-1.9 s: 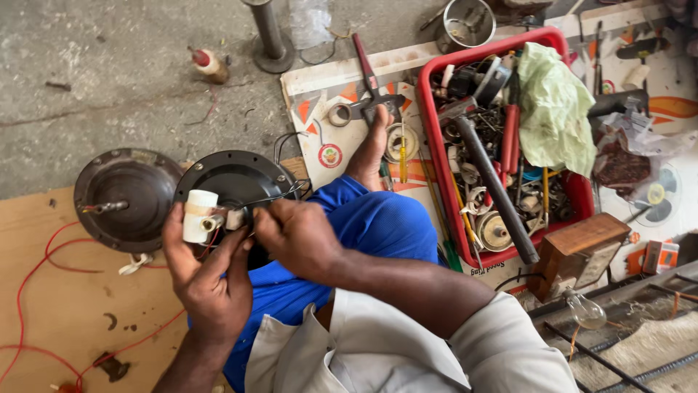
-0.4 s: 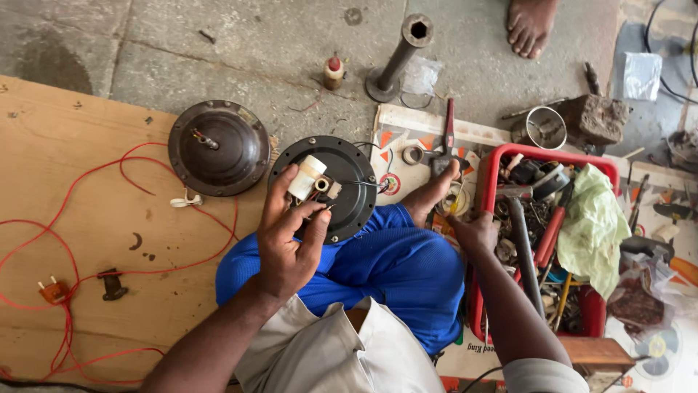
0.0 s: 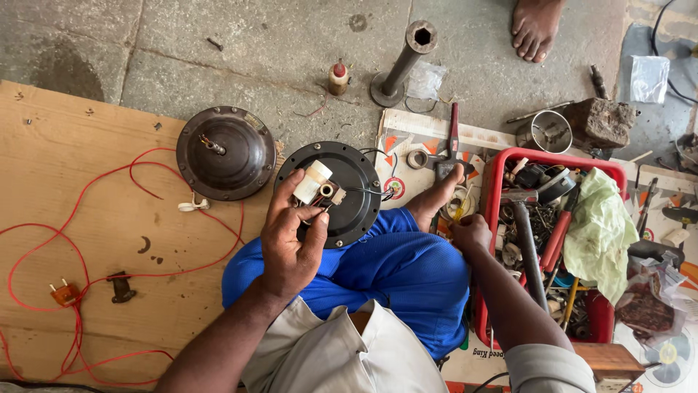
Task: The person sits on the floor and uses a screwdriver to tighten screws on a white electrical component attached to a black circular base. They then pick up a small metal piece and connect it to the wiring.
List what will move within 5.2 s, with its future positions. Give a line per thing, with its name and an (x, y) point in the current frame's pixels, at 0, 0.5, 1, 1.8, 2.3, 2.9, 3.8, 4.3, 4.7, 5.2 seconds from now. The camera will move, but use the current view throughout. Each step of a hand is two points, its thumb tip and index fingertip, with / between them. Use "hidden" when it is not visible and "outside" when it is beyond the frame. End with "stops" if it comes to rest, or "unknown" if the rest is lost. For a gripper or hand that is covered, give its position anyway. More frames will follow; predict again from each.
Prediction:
yellow-handled screwdriver: (459, 212) (465, 212) (369, 250) (376, 272) (360, 311) (429, 334) (477, 249) (500, 260) (498, 272) hidden
black round fan motor with white capacitor: (328, 193) (321, 185) (323, 202) (323, 211) (329, 211) stops
left hand: (323, 215)/(318, 210) (316, 207)/(310, 202) (322, 225)/(315, 223) (324, 236)/(317, 233) (253, 291)/(256, 223) (246, 282)/(297, 190) (413, 271)/(390, 214) (400, 274)/(399, 240) (367, 280)/(384, 257) (465, 183)/(468, 177)
right hand: (446, 219)/(460, 221) (473, 236)/(473, 205) (383, 254)/(378, 236) (378, 264)/(377, 245) (379, 301)/(380, 274) (415, 282)/(408, 251) (439, 227)/(434, 209) (454, 234)/(446, 213) (449, 241)/(440, 219) outside

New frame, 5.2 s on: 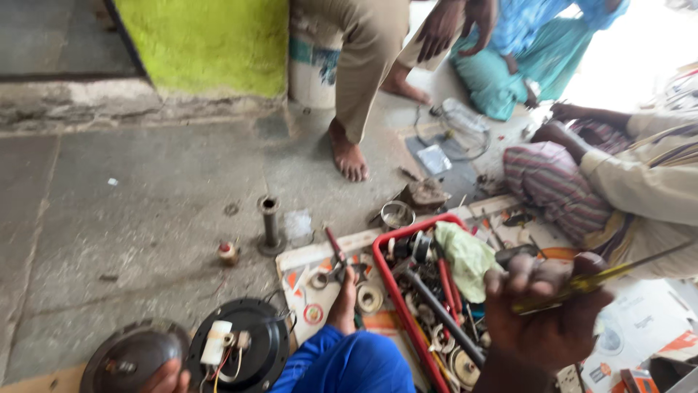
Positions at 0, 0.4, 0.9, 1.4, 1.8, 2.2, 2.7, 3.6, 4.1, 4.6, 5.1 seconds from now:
yellow-handled screwdriver: (589, 282) (319, 360) (367, 342) (411, 278) (421, 295) (348, 338) (323, 329) (322, 320) (322, 315) (316, 326) (313, 324)
black round fan motor with white capacitor: (239, 346) (239, 346) (239, 346) (250, 340) (243, 340) (264, 339) (276, 319) (278, 310) (272, 315) (257, 327) (251, 331)
left hand: (338, 269)/(347, 265) (348, 253)/(363, 262) (354, 253)/(367, 262) (270, 289)/(270, 294) (247, 331)/(231, 326) (273, 363)/(261, 355) (284, 333)/(277, 329) (284, 331)/(278, 328) (278, 333)/(272, 335) (271, 337)/(265, 342) (271, 334)/(265, 339)
right hand: (592, 308)/(570, 282) (329, 369)/(317, 368) (378, 354)/(361, 364) (431, 272)/(398, 285) (439, 284)/(403, 292) (362, 348)/(355, 338) (337, 334)/(331, 327) (333, 315)/(327, 325) (321, 316)/(327, 317) (326, 317)/(329, 337) (324, 321)/(324, 325)

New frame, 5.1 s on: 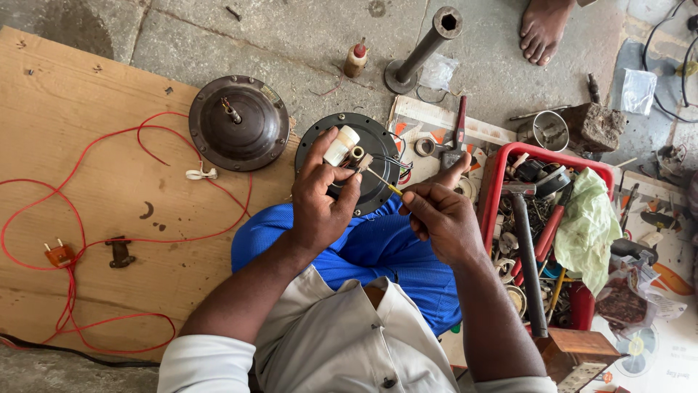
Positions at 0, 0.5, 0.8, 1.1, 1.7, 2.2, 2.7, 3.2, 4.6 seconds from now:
yellow-handled screwdriver: (395, 190) (397, 190) (400, 196) (402, 198) (411, 200) (405, 197) (415, 201) (414, 206) (382, 201)
black round fan motor with white capacitor: (348, 163) (353, 163) (359, 166) (365, 168) (374, 175) (370, 176) (375, 174) (379, 177) (353, 179)
left hand: (357, 175)/(347, 175) (363, 174)/(356, 170) (365, 177)/(359, 174) (370, 179)/(365, 176) (377, 182)/(370, 180) (379, 191)/(364, 179) (382, 180)/(378, 172) (382, 185)/(375, 179) (353, 181)/(344, 173)
right hand: (410, 195)/(404, 198) (409, 198)/(403, 197) (415, 199)/(403, 205) (414, 200)/(405, 213) (422, 207)/(414, 205) (420, 203)/(410, 211) (417, 212)/(416, 198) (416, 214)/(413, 205) (388, 208)/(383, 210)

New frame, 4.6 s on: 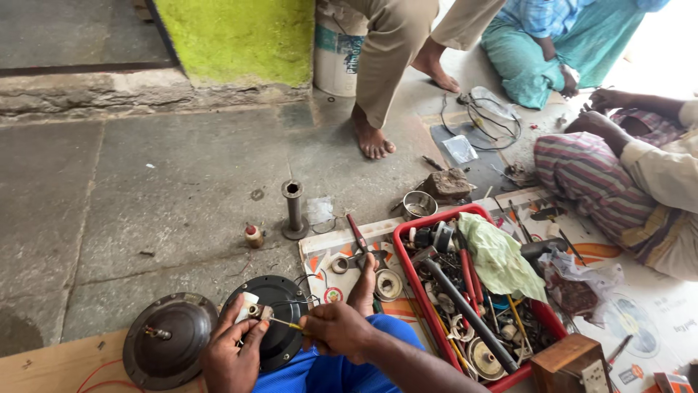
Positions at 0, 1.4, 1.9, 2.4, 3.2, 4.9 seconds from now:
yellow-handled screwdriver: (294, 325) (316, 317) (317, 312) (328, 319) (324, 305) hidden
black round fan motor with white capacitor: (264, 322) (279, 314) (281, 309) (289, 316) (283, 304) (292, 286)
left hand: (264, 324)/(255, 321) (284, 317)/(278, 314) (287, 313)/(280, 310) (294, 318)/(287, 315) (291, 316)/(283, 312) (295, 300)/(285, 303)
right hand: (299, 328)/(302, 333) (326, 318)/(324, 321) (327, 322)/(326, 308) (336, 332)/(334, 315) (331, 314)/(331, 303) (542, 301)/(515, 294)

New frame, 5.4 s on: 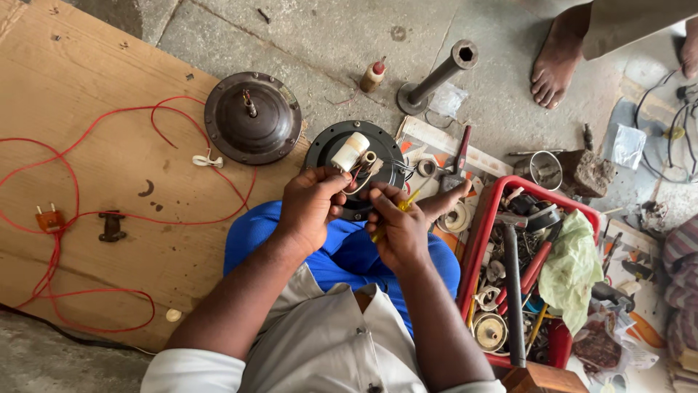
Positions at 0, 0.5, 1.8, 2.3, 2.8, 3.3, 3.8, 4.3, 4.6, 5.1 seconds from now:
yellow-handled screwdriver: (404, 205) (397, 190) (399, 190) (396, 224) (402, 231) (401, 227) (396, 222) (370, 217) (366, 224) (346, 231)
black round fan motor with white capacitor: (353, 169) (351, 168) (356, 176) (358, 178) (360, 173) (357, 171) (353, 169) (337, 172) stops
left hand: (346, 176)/(345, 177) (347, 180)/(340, 179) (335, 212)/(339, 205) (365, 228)/(369, 220) (364, 222)/(361, 218) (358, 224)/(362, 215) (353, 220)/(357, 213) (335, 219)/(341, 215) (323, 217)/(329, 212) (323, 216)/(329, 211)
right hand: (378, 195)/(375, 191) (368, 184)/(361, 180) (363, 201)/(356, 198) (363, 227)/(363, 225) (371, 227)/(367, 225) (367, 228)/(365, 224) (363, 225)/(359, 221) (350, 221)/(345, 225) (342, 220)/(335, 225) (343, 230)/(344, 220)

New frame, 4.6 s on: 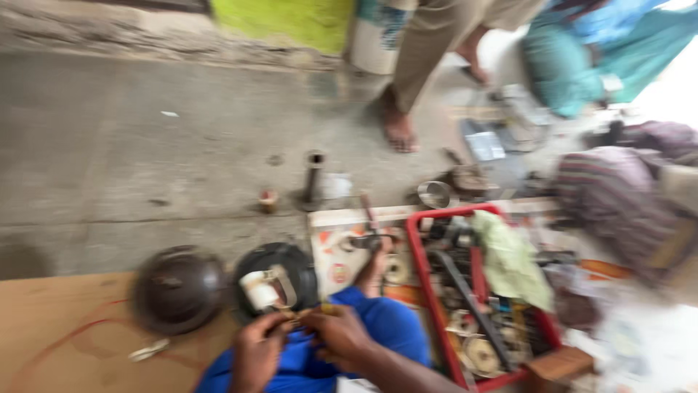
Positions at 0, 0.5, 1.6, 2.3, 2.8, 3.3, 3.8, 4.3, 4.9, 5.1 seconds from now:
yellow-handled screwdriver: (326, 309) (308, 325) (344, 312) (346, 307) (347, 325) (357, 324) (357, 311) (343, 304) (352, 299) (345, 289)
black round fan motor with white capacitor: (275, 284) (277, 285) (289, 284) (290, 282) (290, 282) (290, 284) (290, 283) (291, 280) (298, 277) (297, 277)
left hand: (288, 326)/(292, 318) (288, 324)/(291, 317) (304, 327)/(305, 321) (309, 325)/(311, 317) (313, 323)/(313, 316) (312, 326)/(313, 319) (311, 326)/(312, 319) (310, 330)/(318, 301) (314, 317)/(316, 290) (302, 305)/(306, 296)
right hand: (304, 318)/(301, 326) (304, 326)/(302, 316) (324, 320)/(322, 328) (324, 315)/(324, 324) (321, 324)/(322, 316) (329, 334)/(329, 317) (328, 334)/(331, 321) (321, 311)/(324, 308) (329, 310)/(329, 315) (324, 300)/(328, 310)

